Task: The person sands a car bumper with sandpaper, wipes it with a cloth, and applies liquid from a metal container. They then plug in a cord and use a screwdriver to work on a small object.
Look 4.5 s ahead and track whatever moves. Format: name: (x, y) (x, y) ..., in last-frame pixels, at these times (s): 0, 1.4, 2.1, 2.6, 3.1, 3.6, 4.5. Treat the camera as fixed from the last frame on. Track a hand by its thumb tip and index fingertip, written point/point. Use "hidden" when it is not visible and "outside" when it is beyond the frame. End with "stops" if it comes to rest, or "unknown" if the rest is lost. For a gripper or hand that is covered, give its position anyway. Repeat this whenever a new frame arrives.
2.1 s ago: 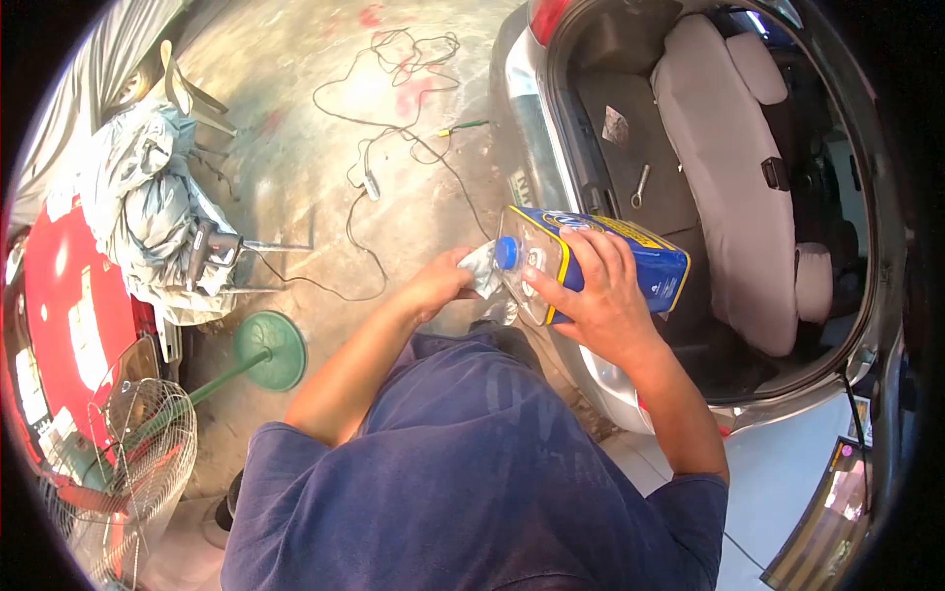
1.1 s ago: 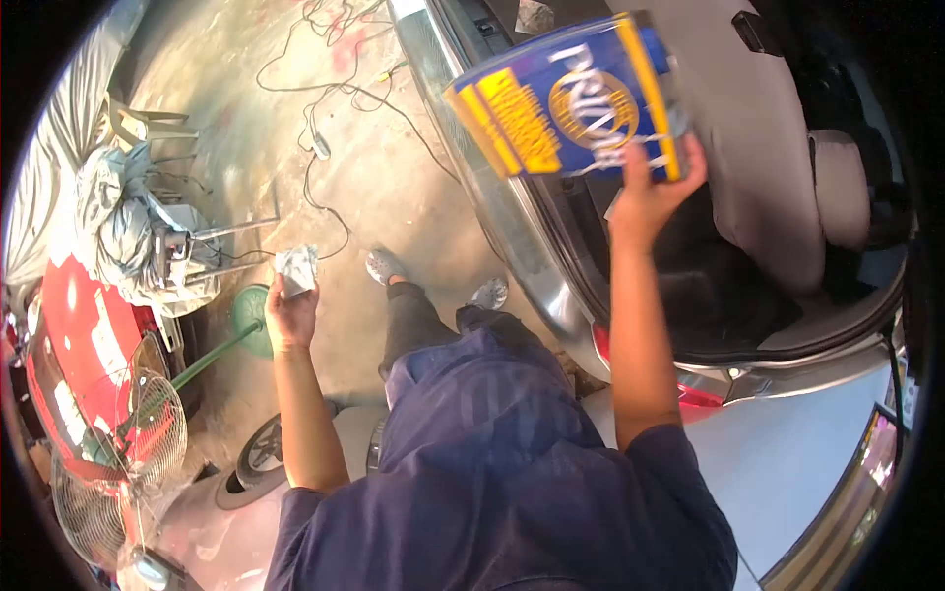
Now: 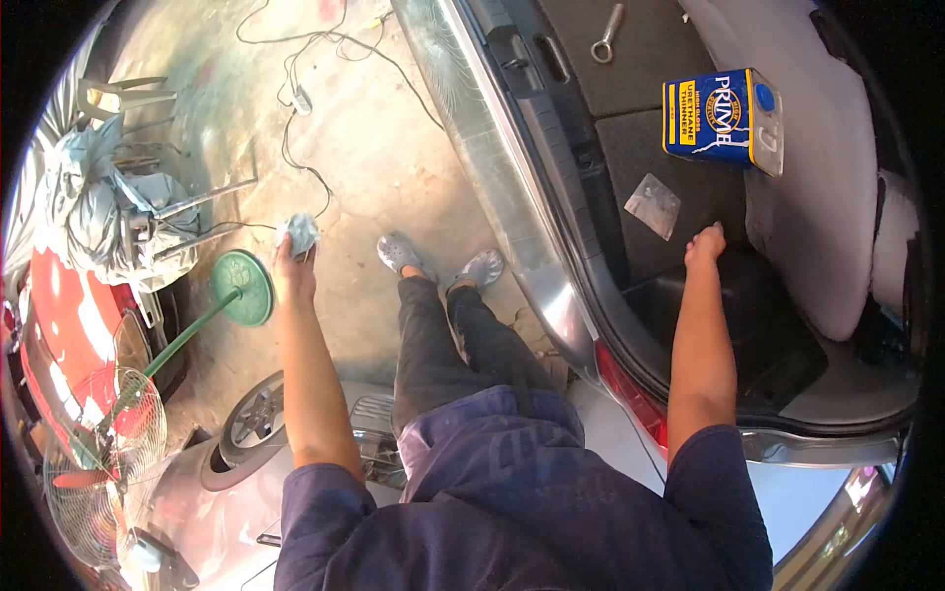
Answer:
small crumpled white cloth: (300, 233) (513, 196) (504, 190) (505, 170) (493, 157) (470, 134) (460, 141)
left hand: (287, 233)/(287, 225) (506, 218)/(524, 197) (498, 216)/(516, 199) (497, 181)/(509, 161) (488, 167)/(497, 149) (469, 148)/(473, 136) (458, 158)/(458, 149)
right hand: (717, 222)/(708, 231) (669, 220)/(669, 241) unknown

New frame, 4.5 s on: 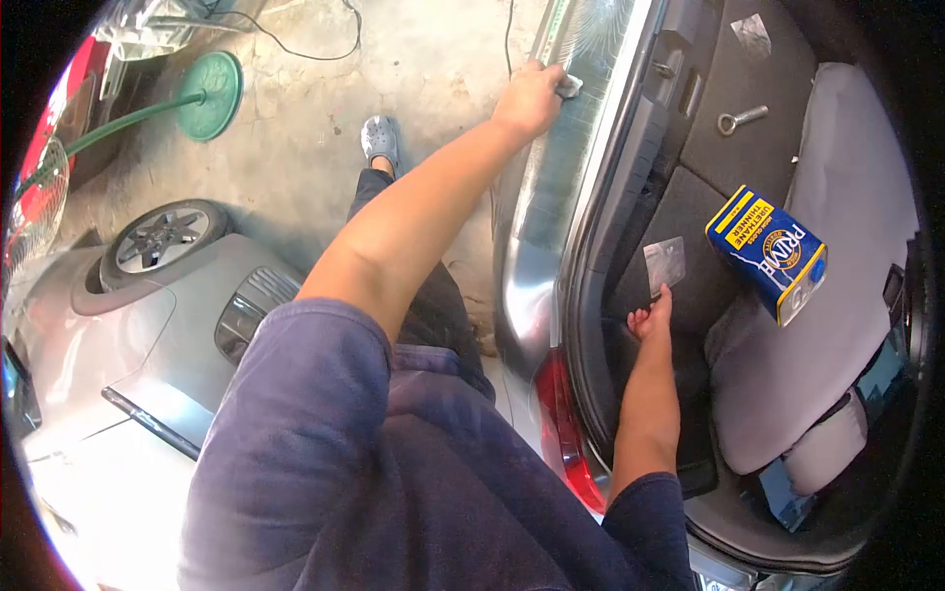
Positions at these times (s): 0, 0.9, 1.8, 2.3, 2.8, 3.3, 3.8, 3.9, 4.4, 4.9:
small crumpled white cloth: (569, 86) (581, 128) (582, 130) (581, 155) (400, 149) (334, 208) (307, 214) (306, 213) (312, 205) (314, 195)
grey rectangular sandpaper sheet: (664, 264) (664, 264) (655, 261) (676, 310) (584, 238) (559, 243) (534, 268) (532, 272) (536, 267) (541, 255)
left hand: (555, 98)/(560, 90) (565, 150)/(581, 142) (562, 132)/(581, 130) (566, 154)/(583, 152) (401, 142)/(408, 134) (337, 201)/(344, 196) (307, 208)/(314, 201) (307, 207)/(315, 199) (317, 194)/(321, 193) (320, 183)/(324, 181)
right hand: (664, 280)/(648, 299) (672, 275)/(651, 290) (648, 272)/(642, 288) (686, 348)/(682, 326) (586, 235)/(584, 220) (565, 235)/(577, 230) (545, 261)/(554, 259) (541, 267)/(550, 265) (546, 260)/(555, 260) (554, 250)/(568, 245)

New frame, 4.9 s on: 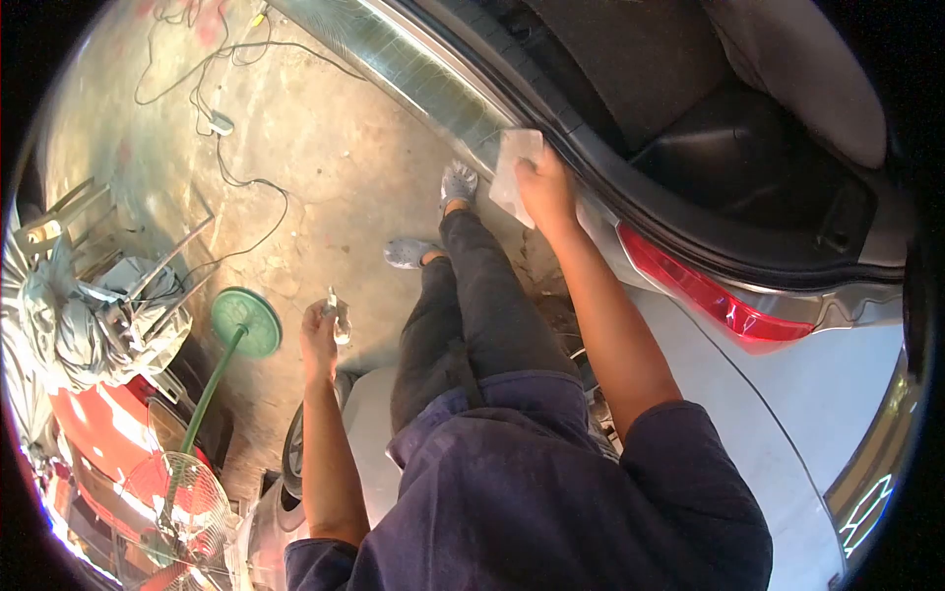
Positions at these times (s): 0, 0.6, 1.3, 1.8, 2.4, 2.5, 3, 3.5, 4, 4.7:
small crumpled white cloth: (338, 318) (338, 315) (338, 311) (340, 310) (349, 303) (349, 301) (346, 297) (340, 289) (354, 256) (351, 253)
grey rectangular sandpaper sheet: (515, 174) (509, 153) (486, 141) (497, 136) (502, 127) (481, 120) (496, 118) (482, 117) (468, 117) (449, 110)
left hand: (331, 308)/(334, 303) (331, 310)/(333, 301) (331, 307)/(331, 295) (333, 306)/(331, 294) (342, 300)/(341, 288) (343, 299)/(342, 288) (340, 296)/(339, 283) (333, 288)/(331, 275) (348, 257)/(347, 243) (344, 253)/(340, 240)
right hand: (518, 160)/(526, 142) (512, 144)/(521, 125) (492, 132)/(496, 108) (494, 120)/(497, 99) (500, 113)/(503, 87) (483, 113)/(486, 86) (493, 103)/(494, 75) (481, 106)/(481, 81) (468, 107)/(471, 87) (445, 92)/(450, 82)

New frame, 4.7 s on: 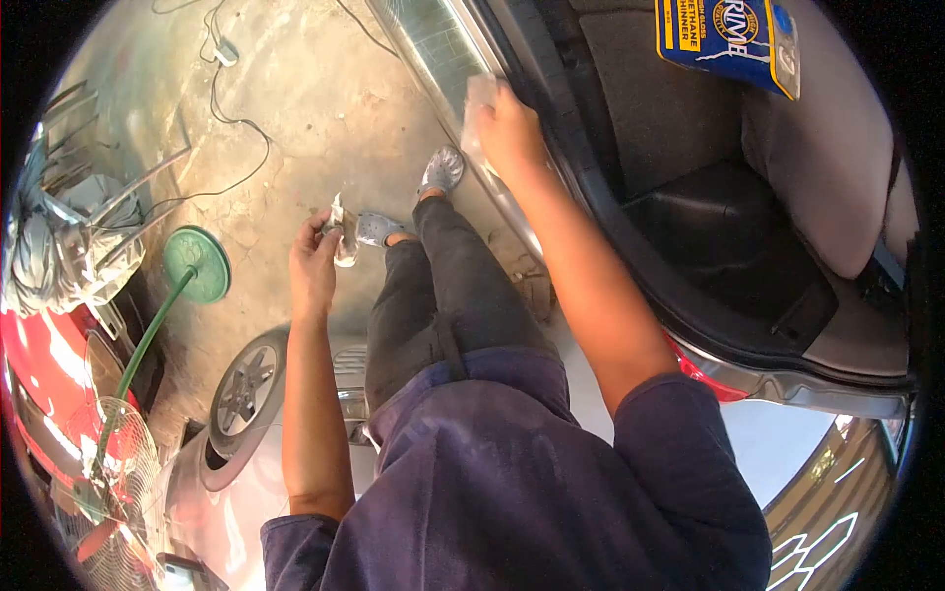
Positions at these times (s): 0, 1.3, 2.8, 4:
small crumpled white cloth: (343, 232) (337, 224) (466, 55) (489, 158)
grey rectangular sandpaper sheet: (480, 118) (473, 95) (431, 298) (482, 313)
left hand: (336, 231)/(334, 215) (329, 225)/(326, 209) (460, 66)/(467, 51) (472, 175)/(496, 162)
right hand: (486, 102)/(491, 92) (478, 76)/(484, 61) (437, 307)/(444, 293) (484, 316)/(478, 299)

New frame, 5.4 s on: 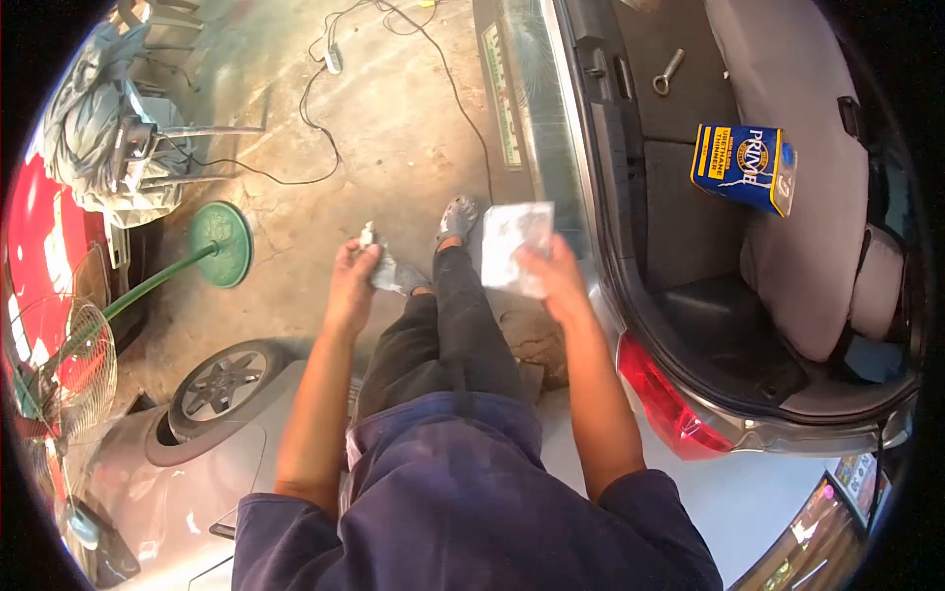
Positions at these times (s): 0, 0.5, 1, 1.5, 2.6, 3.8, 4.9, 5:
small crumpled white cloth: (380, 262) (352, 286) (359, 273) (356, 261) (363, 248) (394, 144) (202, 264) (197, 266)
grey rectangular sandpaper sheet: (517, 247) (570, 159) (552, 106) (546, 83) (528, 50) (577, 181) (345, 86) (333, 83)
left hand: (373, 247)/(371, 241) (340, 279)/(339, 273) (352, 272)/(344, 265) (349, 265)/(343, 259) (357, 248)/(356, 239) (394, 148)/(391, 149) (201, 267)/(205, 266) (195, 268)/(200, 268)
right hand: (521, 251)/(524, 233) (569, 154)/(578, 146) (551, 102)/(556, 91) (547, 80)/(551, 70) (531, 45)/(533, 38) (575, 179)/(571, 170) (341, 98)/(346, 83) (331, 93)/(336, 77)

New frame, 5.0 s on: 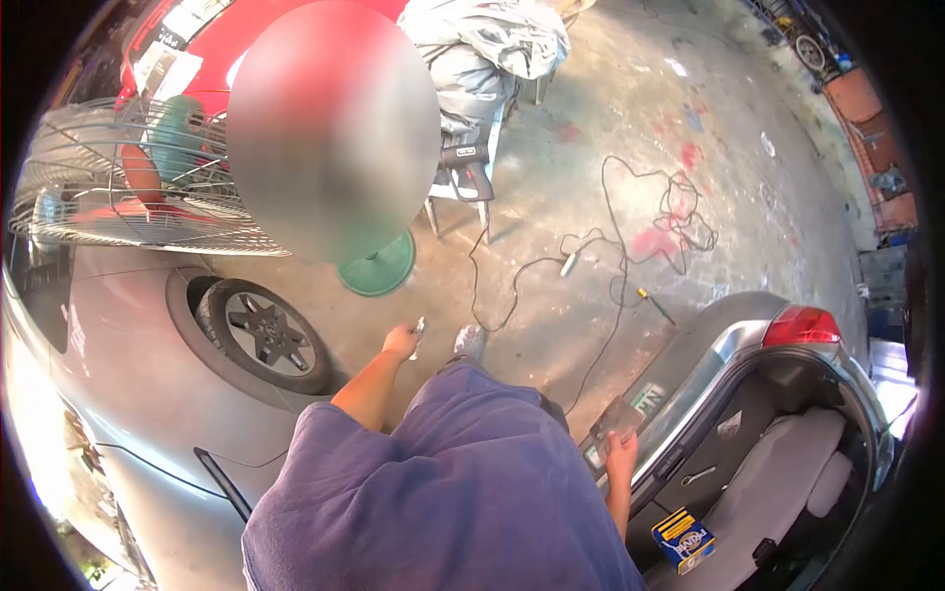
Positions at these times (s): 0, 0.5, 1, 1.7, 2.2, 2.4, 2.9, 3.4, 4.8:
small crumpled white cloth: (418, 332) (478, 281) (557, 243) (433, 450) (400, 462) (363, 423) (284, 331) hidden hidden
grey rectangular sandpaper sheet: (616, 426) hidden hidden (591, 274) (539, 267) (516, 264) (456, 257) (505, 312) (487, 493)
left hand: (419, 335)/(415, 332) (474, 291)/(472, 283) (553, 254)/(553, 242) (434, 458)/(430, 455) (406, 466)/(402, 461) (370, 427)/(364, 429) (299, 336)/(288, 329) (228, 332)/(223, 349) outside
right hand: (613, 432)/(617, 421) (600, 461)/(606, 447) (671, 368)/(672, 353) (588, 285)/(578, 268) (525, 334)/(515, 325) (501, 319)/(492, 312) (459, 264)/(453, 255) (508, 326)/(510, 319) (500, 499)/(505, 494)

